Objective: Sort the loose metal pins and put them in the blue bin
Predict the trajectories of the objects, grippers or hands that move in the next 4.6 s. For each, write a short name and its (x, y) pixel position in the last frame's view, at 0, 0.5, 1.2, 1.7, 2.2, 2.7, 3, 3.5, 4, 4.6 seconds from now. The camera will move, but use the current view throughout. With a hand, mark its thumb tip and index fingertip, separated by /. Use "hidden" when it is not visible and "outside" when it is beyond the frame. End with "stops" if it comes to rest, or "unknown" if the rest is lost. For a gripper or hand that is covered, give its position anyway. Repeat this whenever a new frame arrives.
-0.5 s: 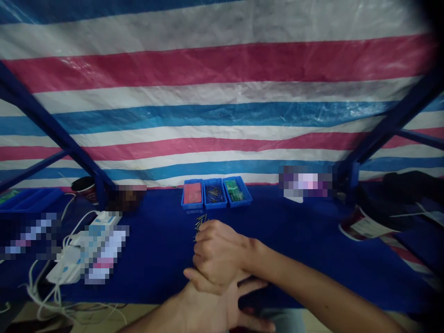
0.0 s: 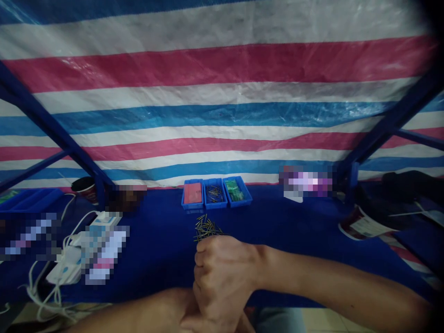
right hand: (179, 331)/(209, 296) (198, 226)/(208, 227) (224, 220)/(226, 216) (222, 219)/(222, 217) (218, 220)/(217, 219) (215, 224)/(215, 225) stops

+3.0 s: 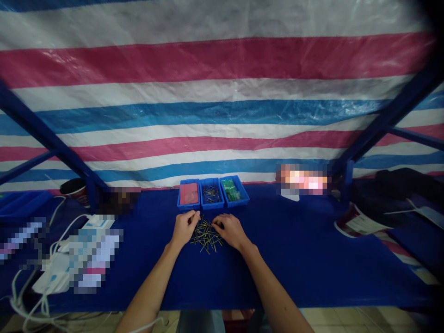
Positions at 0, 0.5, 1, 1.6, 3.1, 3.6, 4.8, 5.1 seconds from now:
left hand: (200, 213)/(199, 222) (200, 214)/(200, 223) (200, 214)/(200, 222) (200, 214)/(200, 222) (209, 223)/(209, 228) (208, 222)/(210, 219) (207, 220)/(208, 219) (205, 219)/(206, 221)
right hand: (213, 224)/(213, 226) (212, 226)/(213, 226) (213, 225)/(213, 226) (213, 225)/(212, 225) (211, 219)/(211, 222) (211, 219)/(210, 223) (212, 219)/(208, 221) (211, 220)/(206, 220)

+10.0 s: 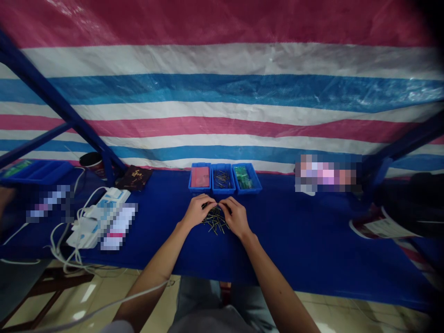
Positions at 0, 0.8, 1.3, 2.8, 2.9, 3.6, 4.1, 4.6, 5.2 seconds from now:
thin metal pin: (218, 204) (217, 203) (217, 203) (218, 203) (219, 203) (227, 178) hidden hidden hidden
left hand: (217, 203)/(217, 205) (216, 202)/(216, 205) (216, 202)/(216, 204) (217, 203)/(217, 205) (216, 202)/(216, 204) (209, 196)/(211, 198) (207, 199)/(206, 190) (200, 195)/(206, 187) (201, 202)/(202, 190)
right hand: (222, 204)/(218, 205) (221, 204)/(220, 204) (222, 203)/(218, 204) (224, 201)/(222, 207) (224, 201)/(221, 205) (233, 180)/(230, 178) (242, 207)/(239, 204) (243, 211)/(240, 213) (244, 212)/(241, 214)

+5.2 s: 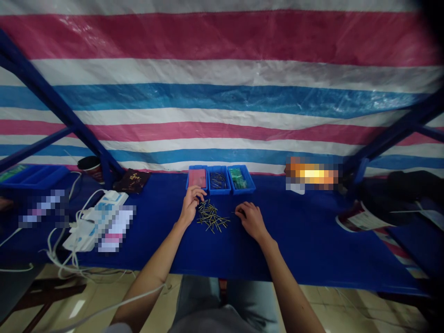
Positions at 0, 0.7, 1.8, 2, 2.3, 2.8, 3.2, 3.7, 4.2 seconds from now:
left hand: (198, 202)/(200, 190) (194, 196)/(196, 193) (209, 199)/(209, 205) stops
right hand: (239, 211)/(237, 213) (237, 209)/(235, 212) (214, 200)/(209, 200) stops

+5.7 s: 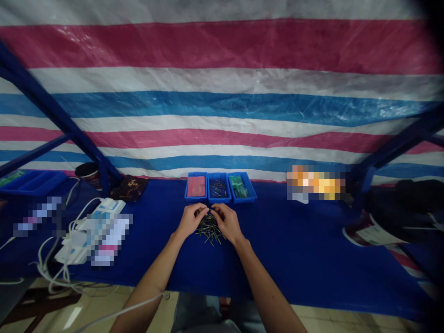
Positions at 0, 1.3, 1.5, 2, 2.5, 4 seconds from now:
right hand: (213, 211)/(211, 209) (214, 211)/(208, 213) (213, 211)/(210, 215) (213, 210)/(215, 219) (214, 209)/(215, 219) (213, 211)/(212, 211)

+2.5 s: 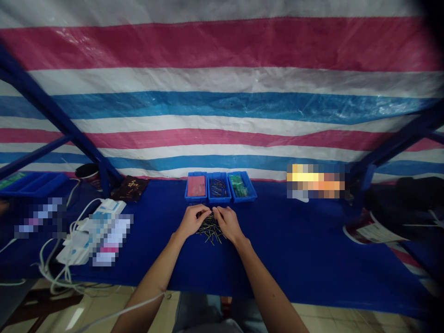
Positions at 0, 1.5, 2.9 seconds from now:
right hand: (214, 209)/(216, 218) (213, 210)/(212, 211) (215, 210)/(213, 210)

